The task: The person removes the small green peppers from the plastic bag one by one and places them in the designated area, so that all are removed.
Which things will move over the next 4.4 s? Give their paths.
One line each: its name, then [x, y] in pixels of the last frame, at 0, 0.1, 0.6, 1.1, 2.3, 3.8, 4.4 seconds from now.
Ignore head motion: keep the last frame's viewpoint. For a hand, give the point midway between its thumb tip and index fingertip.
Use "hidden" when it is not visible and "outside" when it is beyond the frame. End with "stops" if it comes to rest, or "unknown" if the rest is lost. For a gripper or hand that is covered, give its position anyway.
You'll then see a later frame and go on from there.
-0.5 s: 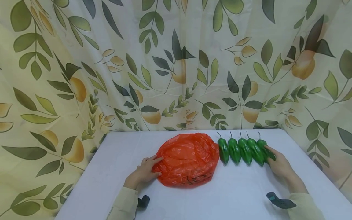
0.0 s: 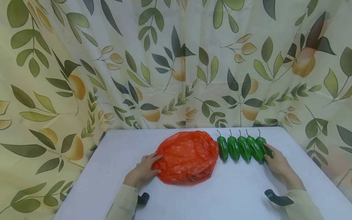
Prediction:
left hand: [169, 164] [168, 164] [169, 164] [169, 164] [168, 164] [167, 153] [169, 146]
right hand: [272, 148] [272, 147] [271, 147] [270, 147] [272, 142] [248, 135] [237, 134]

